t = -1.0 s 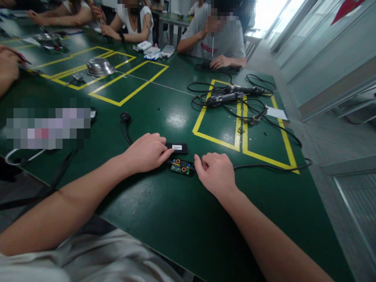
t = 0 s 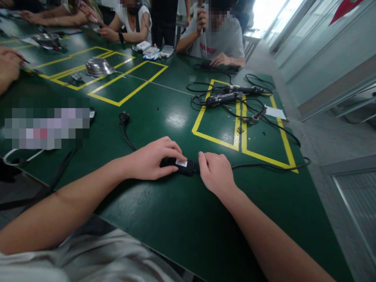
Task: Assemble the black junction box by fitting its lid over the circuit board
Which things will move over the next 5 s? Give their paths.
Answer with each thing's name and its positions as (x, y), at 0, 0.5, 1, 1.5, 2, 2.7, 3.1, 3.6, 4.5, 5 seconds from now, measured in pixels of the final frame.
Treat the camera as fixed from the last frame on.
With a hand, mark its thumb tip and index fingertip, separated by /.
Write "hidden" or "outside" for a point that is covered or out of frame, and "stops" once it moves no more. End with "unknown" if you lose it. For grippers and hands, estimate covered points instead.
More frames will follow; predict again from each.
black junction box lid with white label: (179, 165) (180, 164) (181, 157) (173, 149) (174, 149) (174, 149) (174, 149) (176, 151) (169, 151) (168, 148)
left hand: (177, 167)/(187, 161) (177, 168)/(185, 162) (179, 161)/(185, 153) (172, 151)/(179, 148) (173, 152)/(160, 159) (174, 152)/(161, 159) (174, 152)/(161, 159) (173, 146)/(179, 142) (174, 152)/(171, 148) (167, 146)/(170, 147)
right hand: (198, 153)/(198, 167) (197, 155)/(198, 169) (196, 156)/(198, 169) (195, 157)/(201, 172) stops

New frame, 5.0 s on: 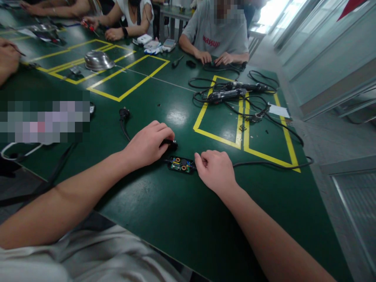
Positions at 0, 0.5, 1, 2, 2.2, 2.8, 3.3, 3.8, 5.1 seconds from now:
black junction box lid with white label: (168, 145) (168, 154) (173, 156) (175, 164) (177, 165) (178, 166) (178, 166) (176, 163) (172, 163)
left hand: (168, 143)/(170, 144) (179, 159)/(171, 156) (184, 165)/(181, 159) (180, 171)/(188, 162) (181, 173)/(190, 163) (186, 176)/(193, 162) (186, 175)/(194, 161) (181, 171)/(188, 160) (182, 168)/(184, 164)

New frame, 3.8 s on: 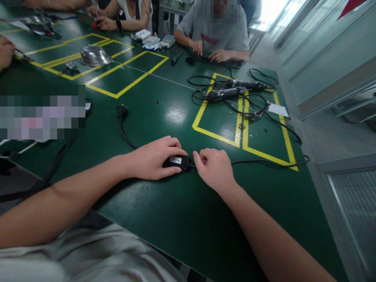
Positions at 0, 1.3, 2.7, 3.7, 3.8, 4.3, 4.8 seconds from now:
black junction box lid with white label: (175, 161) (170, 161) (169, 143) stops
left hand: (179, 170)/(187, 158) (180, 167)/(182, 162) (160, 164)/(170, 161) (169, 166)/(178, 163) (169, 167)/(178, 163) (173, 167)/(178, 163) (174, 171)/(180, 160)

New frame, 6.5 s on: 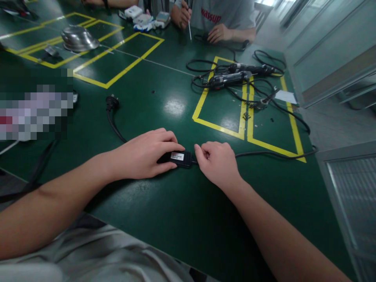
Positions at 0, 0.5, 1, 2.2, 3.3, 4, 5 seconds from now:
black junction box lid with white label: (176, 157) (167, 133) stops
left hand: (174, 163)/(182, 153) (170, 139)/(172, 130) (167, 139)/(154, 147) (171, 154)/(180, 155) (175, 151)/(174, 155) (175, 150)/(175, 155) (168, 152)/(174, 156)

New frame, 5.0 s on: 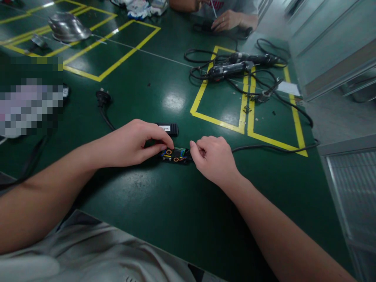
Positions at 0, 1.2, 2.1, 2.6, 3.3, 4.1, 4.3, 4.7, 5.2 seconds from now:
black junction box lid with white label: (164, 129) (164, 129) (164, 129) (166, 131) (175, 154) (175, 155) (174, 153) (163, 127) (163, 129)
left hand: (164, 147)/(171, 152) (162, 156)/(169, 154) (164, 155)/(170, 156) (165, 137)/(173, 126) (171, 160)/(183, 152) (170, 161)/(183, 152) (171, 159)/(184, 150) (163, 132)/(171, 125) (168, 144)/(152, 151)

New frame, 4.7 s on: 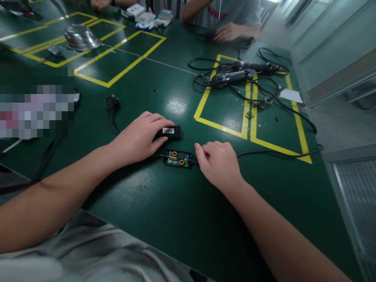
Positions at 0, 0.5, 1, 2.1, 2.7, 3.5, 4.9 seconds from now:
black junction box lid with white label: (167, 132) (167, 134) (167, 134) (182, 160) (181, 159) (179, 154) (166, 135)
left hand: (167, 136)/(175, 129) (172, 148)/(156, 155) (173, 148)/(155, 154) (177, 165)/(187, 154) (176, 165)/(186, 154) (175, 160)/(185, 148) (167, 144)/(150, 153)

